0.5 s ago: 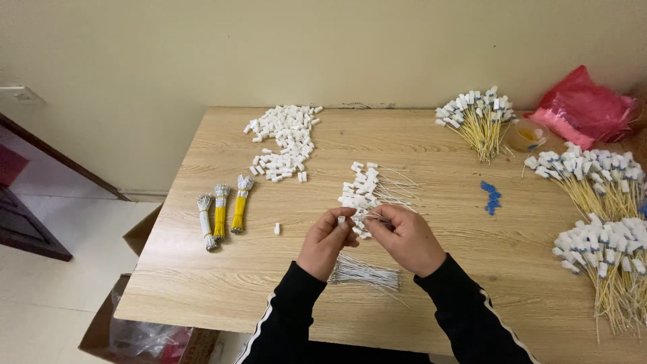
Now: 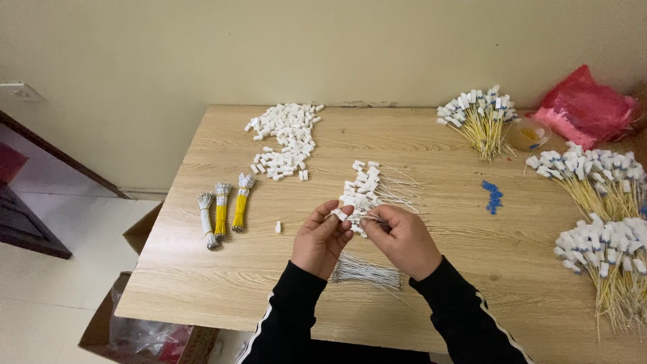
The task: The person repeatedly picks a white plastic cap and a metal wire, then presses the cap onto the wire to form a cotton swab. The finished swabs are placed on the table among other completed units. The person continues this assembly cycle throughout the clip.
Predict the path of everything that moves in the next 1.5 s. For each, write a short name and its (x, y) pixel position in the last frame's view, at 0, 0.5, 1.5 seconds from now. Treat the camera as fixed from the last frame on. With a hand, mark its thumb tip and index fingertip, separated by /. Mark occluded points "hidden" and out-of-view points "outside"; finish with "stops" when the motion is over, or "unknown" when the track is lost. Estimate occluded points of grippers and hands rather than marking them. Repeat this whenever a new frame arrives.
white plastic cap: (340, 214) (344, 215) (353, 209)
left hand: (336, 216)/(338, 205) (336, 215)/(335, 206) (350, 209)/(348, 202)

